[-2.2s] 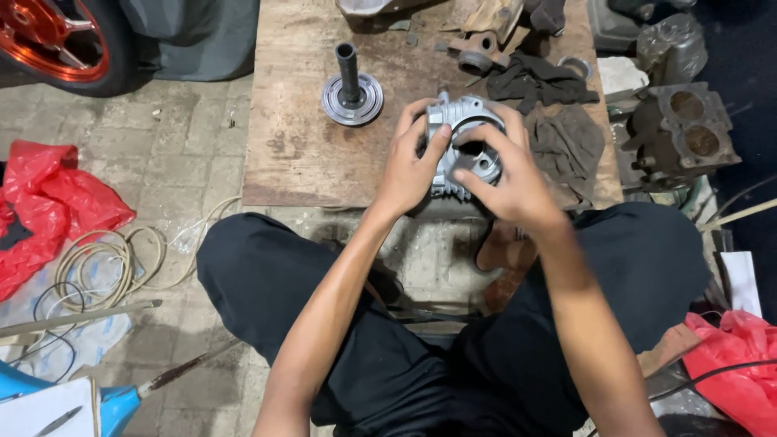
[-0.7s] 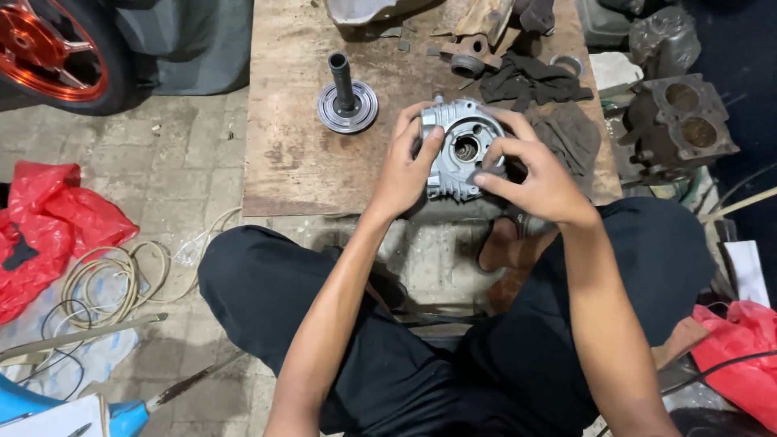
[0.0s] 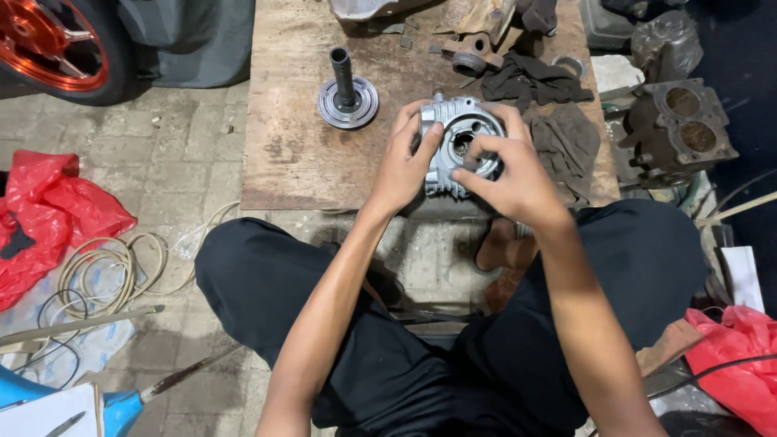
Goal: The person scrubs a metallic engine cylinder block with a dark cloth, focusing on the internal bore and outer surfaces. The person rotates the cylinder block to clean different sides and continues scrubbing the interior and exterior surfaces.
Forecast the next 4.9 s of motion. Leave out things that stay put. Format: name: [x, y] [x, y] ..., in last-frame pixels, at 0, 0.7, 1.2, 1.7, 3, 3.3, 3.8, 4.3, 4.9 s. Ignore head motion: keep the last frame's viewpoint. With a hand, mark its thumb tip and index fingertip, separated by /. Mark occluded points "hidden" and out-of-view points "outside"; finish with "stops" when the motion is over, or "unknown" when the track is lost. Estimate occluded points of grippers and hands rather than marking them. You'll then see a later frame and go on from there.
small dark scrubbing cloth: [466, 166] [467, 166] [459, 157] [459, 158] [476, 163] [464, 158] [469, 162] [458, 152] [462, 161]
right hand: [455, 174]/[469, 166] [455, 174]/[469, 164] [448, 163]/[463, 157] [451, 164]/[465, 161] [461, 171]/[479, 159] [451, 162]/[468, 157] [452, 168]/[470, 159] [447, 156]/[465, 157] [447, 163]/[466, 161]

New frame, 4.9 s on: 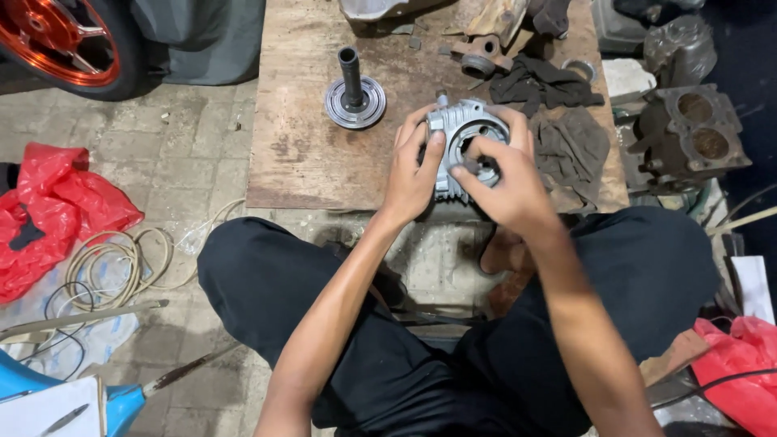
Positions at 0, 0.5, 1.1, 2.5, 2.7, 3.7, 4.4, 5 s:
small dark scrubbing cloth: [467, 165] [467, 168] [461, 159] [478, 153] [547, 143] [529, 167] [516, 186] [500, 176]
left hand: [439, 133]/[452, 116] [442, 134]/[453, 118] [437, 132]/[448, 116] [440, 132]/[449, 116] [441, 131]/[450, 116] [447, 134]/[463, 116] [446, 133]/[460, 125] [446, 134]/[456, 145]
right hand: [453, 167]/[472, 166] [454, 163]/[473, 166] [449, 159]/[469, 163] [468, 156]/[480, 156] [532, 144]/[537, 138] [520, 167]/[517, 177] [515, 175]/[522, 169] [509, 179]/[512, 165]

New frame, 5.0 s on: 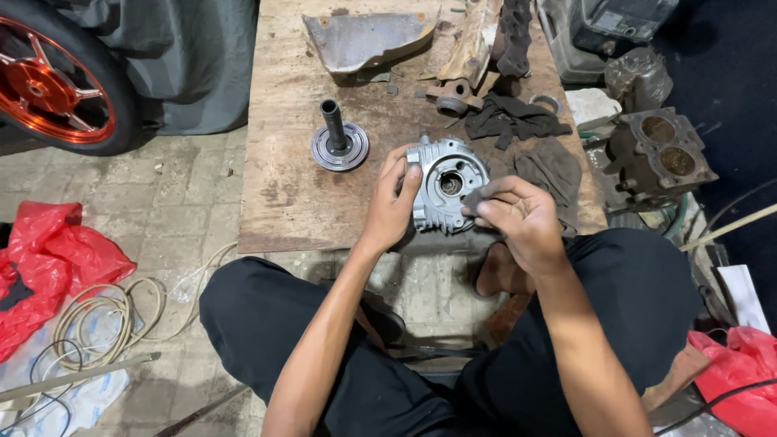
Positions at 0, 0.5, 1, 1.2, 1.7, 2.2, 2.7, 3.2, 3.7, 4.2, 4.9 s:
small dark scrubbing cloth: [472, 202] [438, 219] [435, 225] [437, 220] [445, 220] [436, 214] [425, 211] [425, 194] [424, 189] [424, 203] [422, 202]
left hand: [417, 166]/[429, 175] [415, 169]/[428, 162] [415, 170]/[425, 157] [414, 169]/[425, 155] [416, 172]/[427, 157] [413, 171]/[427, 155] [411, 171]/[425, 156] [413, 172]/[426, 152] stops
right hand: [480, 204]/[482, 191] [439, 218]/[436, 209] [438, 218]/[441, 214] [442, 216]/[445, 212] [445, 217]/[451, 214] [440, 214]/[446, 209] [427, 206]/[433, 205] [422, 195]/[431, 195] [422, 190]/[435, 193] [421, 203]/[435, 198] [419, 201]/[430, 194]

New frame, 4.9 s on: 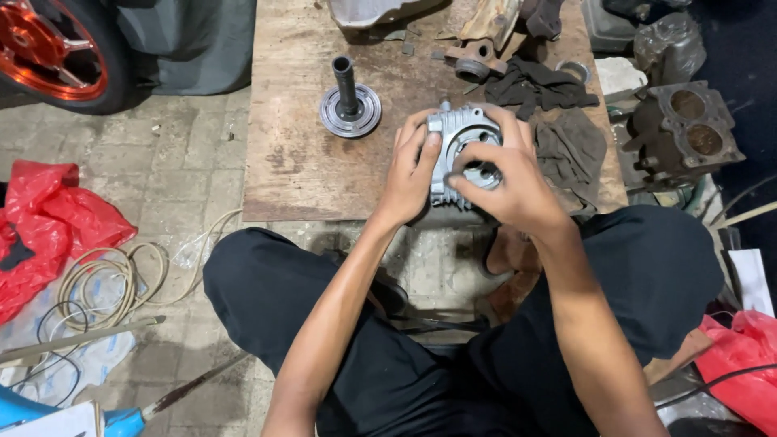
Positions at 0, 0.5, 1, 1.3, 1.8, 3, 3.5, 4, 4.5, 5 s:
silver metal engine cylinder block: [466, 157] [470, 157] [468, 154] [474, 161] [474, 159] [477, 144] [487, 145] [475, 152] stops
small dark scrubbing cloth: [450, 177] [504, 160] [484, 183] [457, 179] [462, 169] [498, 164] [510, 170] [487, 170] [473, 164] [478, 166]
left hand: [434, 135]/[453, 120] [438, 139]/[453, 121] [437, 134]/[450, 117] [446, 142]/[460, 128] [446, 140]/[458, 123] [449, 123]/[460, 115] [461, 131]/[466, 128] [450, 134]/[451, 128] [451, 135]/[444, 121] [461, 136]/[438, 141]
right hand: [447, 176]/[459, 169] [501, 165]/[502, 161] [483, 180]/[493, 177] [459, 176]/[467, 171] [465, 172]/[470, 164] [497, 169]/[501, 166] [510, 172]/[516, 165] [485, 177]/[495, 169] [475, 172]/[486, 162] [487, 156]/[495, 142]

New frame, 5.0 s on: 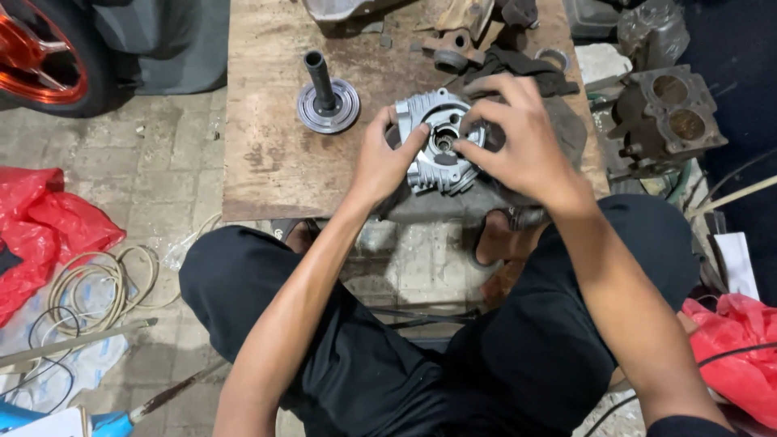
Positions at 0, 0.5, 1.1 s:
small dark scrubbing cloth: [446, 159] [446, 158] [477, 139]
right hand: [455, 149]/[461, 134] [454, 165]/[451, 165] [483, 142]/[479, 135]

